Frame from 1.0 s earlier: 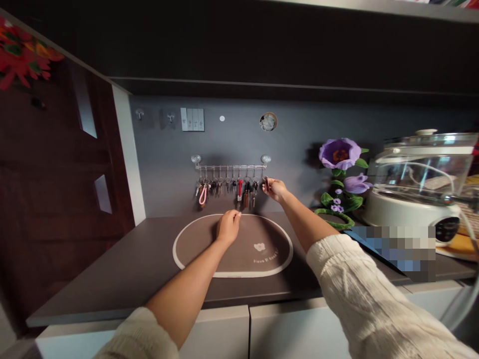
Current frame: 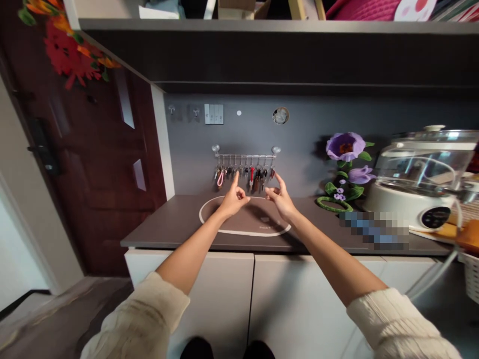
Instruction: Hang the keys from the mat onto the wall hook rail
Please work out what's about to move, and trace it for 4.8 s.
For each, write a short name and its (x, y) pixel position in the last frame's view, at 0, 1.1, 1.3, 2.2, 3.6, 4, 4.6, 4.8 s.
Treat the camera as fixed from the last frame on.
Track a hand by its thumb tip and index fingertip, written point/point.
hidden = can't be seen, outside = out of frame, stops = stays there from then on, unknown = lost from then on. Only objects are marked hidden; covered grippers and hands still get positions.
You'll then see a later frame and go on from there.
keychain with pink loop strap: (220, 178) (221, 173) (222, 172) (225, 154) (216, 209) (216, 210) (222, 208) (222, 208)
small black and silver key set: (245, 175) (245, 175) (245, 175) (245, 175) (245, 175) (246, 170) (243, 178) (243, 204)
key bunch with red and brown straps: (256, 179) (256, 176) (257, 173) (262, 160) (255, 202) stops
keys with reddish-brown fob: (272, 174) (274, 173) (271, 172) (275, 153) hidden hidden hidden hidden
left hand: (250, 199)/(237, 173) (229, 177)/(212, 168) (236, 173)/(217, 167) (234, 158)/(225, 149) (230, 209)/(230, 196) (233, 214)/(232, 196) (236, 194)/(234, 197) (233, 190)/(233, 190)
right hand: (266, 189)/(275, 175) (261, 177)/(283, 169) (252, 174)/(278, 169) (262, 157)/(277, 149) (254, 198)/(257, 188) (240, 171)/(244, 171) (242, 181)/(242, 178) (248, 197)/(244, 189)

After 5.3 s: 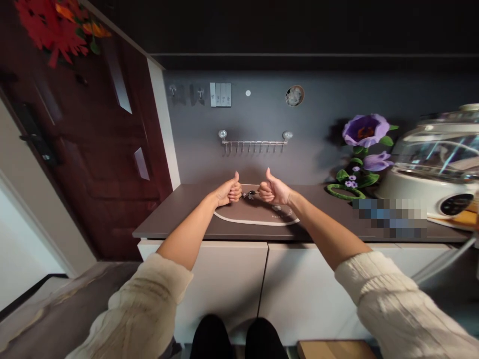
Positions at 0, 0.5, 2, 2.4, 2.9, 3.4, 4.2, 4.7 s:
keychain with pink loop strap: hidden hidden hidden hidden (232, 194) (235, 187) (240, 190) (242, 193)
left hand: (238, 173)/(231, 190) (225, 177)/(225, 196) (239, 193)/(238, 195) (235, 189)/(235, 191) (236, 182)/(235, 185) (237, 178)/(237, 180) (240, 181)/(242, 180) (243, 179)/(242, 181)
right hand: (267, 169)/(270, 190) (275, 177)/(275, 198) (250, 184)/(246, 182) (248, 185)/(245, 183) (242, 187)/(241, 186) (241, 183)/(241, 183) (248, 175)/(247, 177) (246, 175)/(246, 177)

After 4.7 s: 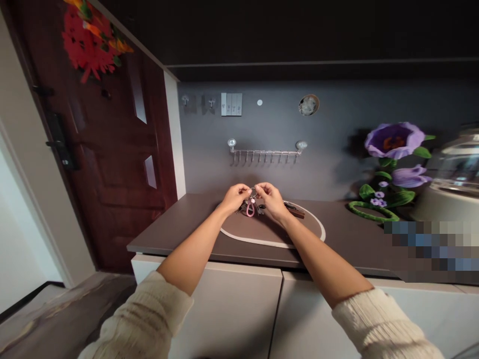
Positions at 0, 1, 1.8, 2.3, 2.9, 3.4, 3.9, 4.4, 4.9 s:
keychain with pink loop strap: (251, 206) (235, 185) (229, 169) (230, 172) stops
left hand: (252, 191)/(251, 193) (221, 179)/(226, 182) (214, 183)/(219, 185) (214, 183)/(219, 185) (220, 184)/(225, 187) (236, 194)/(238, 195) (235, 205)/(235, 204) (233, 202)/(232, 201) (236, 189)/(237, 191)
right hand: (256, 186)/(255, 189) (243, 172)/(244, 176) (237, 161)/(235, 161) (238, 165)/(237, 165) (241, 172)/(241, 170) (253, 186)/(252, 187) (251, 202)/(250, 200) stops

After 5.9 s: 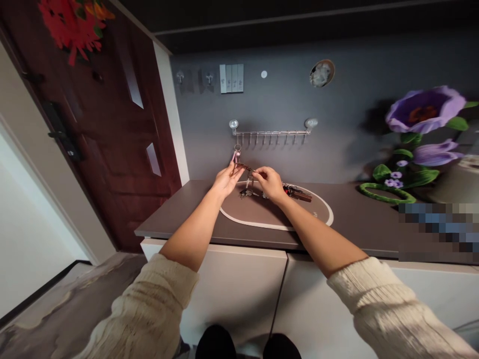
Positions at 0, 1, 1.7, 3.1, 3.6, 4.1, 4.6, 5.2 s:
keys with tan patterned strap: (247, 175) (248, 184) (244, 183) (243, 154) (242, 159) stops
left hand: (233, 162)/(236, 164) (251, 171)/(252, 171) (249, 168)/(248, 170) (231, 169)/(231, 171) (230, 171)/(231, 171) (232, 170)/(234, 171) (240, 173)/(240, 173) (246, 193)/(245, 191)
right hand: (254, 173)/(254, 174) (257, 167)/(256, 169) (253, 170)/(254, 172) (250, 141)/(248, 145) (250, 146)/(247, 148) (248, 150)/(247, 150) (259, 157)/(258, 155) (256, 185)/(254, 183)

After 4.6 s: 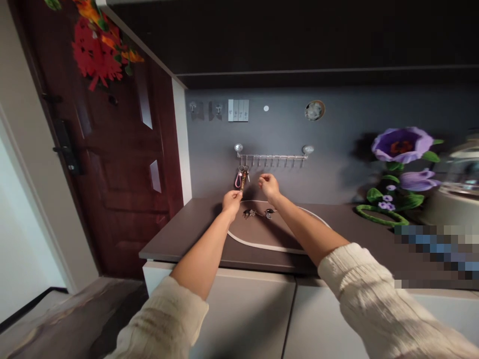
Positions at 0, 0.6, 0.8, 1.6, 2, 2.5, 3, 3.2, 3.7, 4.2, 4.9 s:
black-headed key on ring: (248, 212) (248, 212) (250, 213) (246, 208) (251, 205) (253, 205) (255, 204) (257, 204) (256, 202) (257, 185) (254, 171)
left hand: (243, 194)/(244, 193) (249, 213)/(248, 211) (249, 215)/(247, 214) (246, 202)/(246, 201) (250, 198)/(247, 197) (251, 199)/(249, 196) (254, 202)/(254, 200) (257, 200)/(257, 199) (257, 196)/(255, 197) (250, 194)/(249, 199) (246, 199)/(247, 202)
right hand: (260, 178)/(260, 176) (259, 206)/(256, 204) (258, 209)/(255, 209) (256, 209)/(254, 208) (253, 205)/(253, 204) (257, 201)/(254, 203) (259, 198)/(256, 200) (259, 199)/(256, 200) (258, 196)/(258, 199) (259, 178)/(259, 181) (257, 164)/(256, 165)

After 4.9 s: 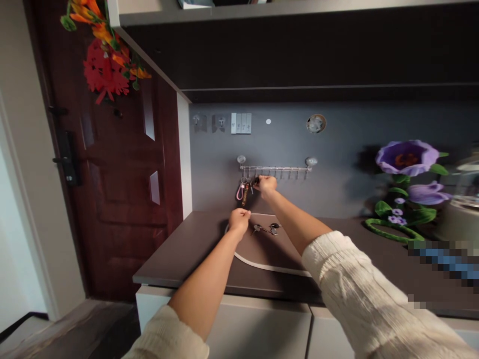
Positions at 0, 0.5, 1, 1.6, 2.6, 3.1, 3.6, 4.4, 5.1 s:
small silver keys on ring: (257, 228) (257, 228) (257, 228) (257, 228) (254, 227) (254, 221) (259, 219) (262, 220) (268, 218)
left hand: (249, 212)/(251, 216) (249, 212)/(250, 216) (249, 213)/(250, 216) (256, 227)/(255, 223) (249, 223)/(250, 227) (249, 218)/(253, 223) (253, 217)/(257, 221) (254, 216)/(257, 218) (259, 219)/(261, 223)

